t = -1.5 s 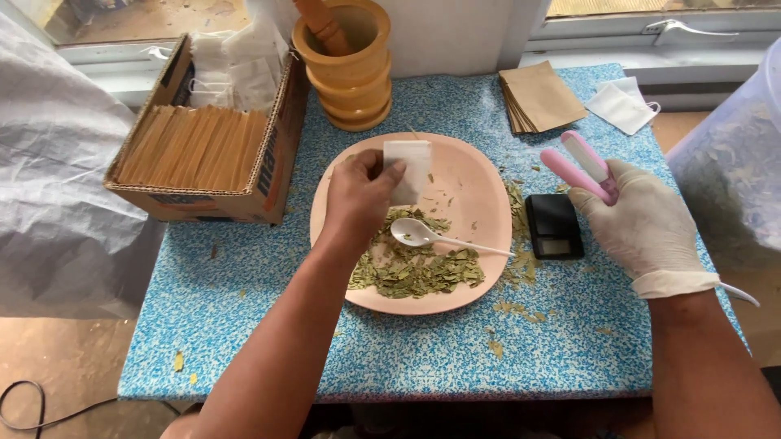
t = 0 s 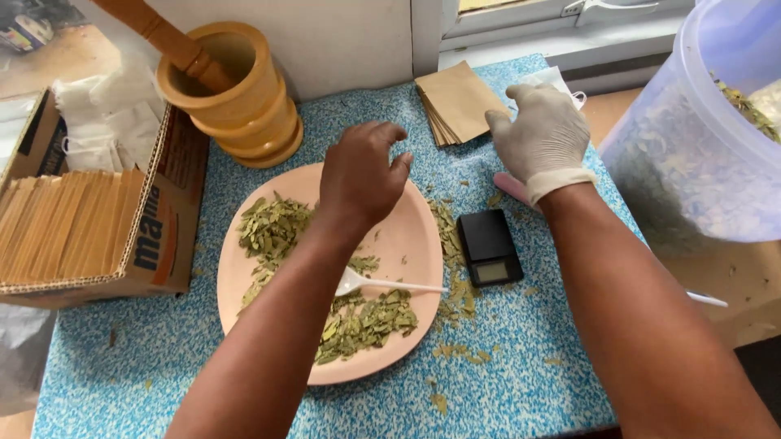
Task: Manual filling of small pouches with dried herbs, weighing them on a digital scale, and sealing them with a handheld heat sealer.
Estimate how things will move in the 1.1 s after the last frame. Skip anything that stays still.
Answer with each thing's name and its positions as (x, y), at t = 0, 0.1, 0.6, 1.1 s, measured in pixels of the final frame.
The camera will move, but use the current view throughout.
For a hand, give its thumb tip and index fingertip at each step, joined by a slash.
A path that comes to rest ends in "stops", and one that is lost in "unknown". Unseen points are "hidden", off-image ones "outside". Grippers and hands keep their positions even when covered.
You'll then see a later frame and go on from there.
brown paper envelope: (461, 100) (461, 100) (464, 93) (355, 183)
left hand: (410, 157)/(404, 137) (419, 153)/(416, 132) (411, 146)/(405, 127) (325, 184)/(281, 110)
right hand: (494, 114)/(509, 92) (485, 112)/(509, 93) (492, 112)/(507, 103) (400, 183)/(398, 168)

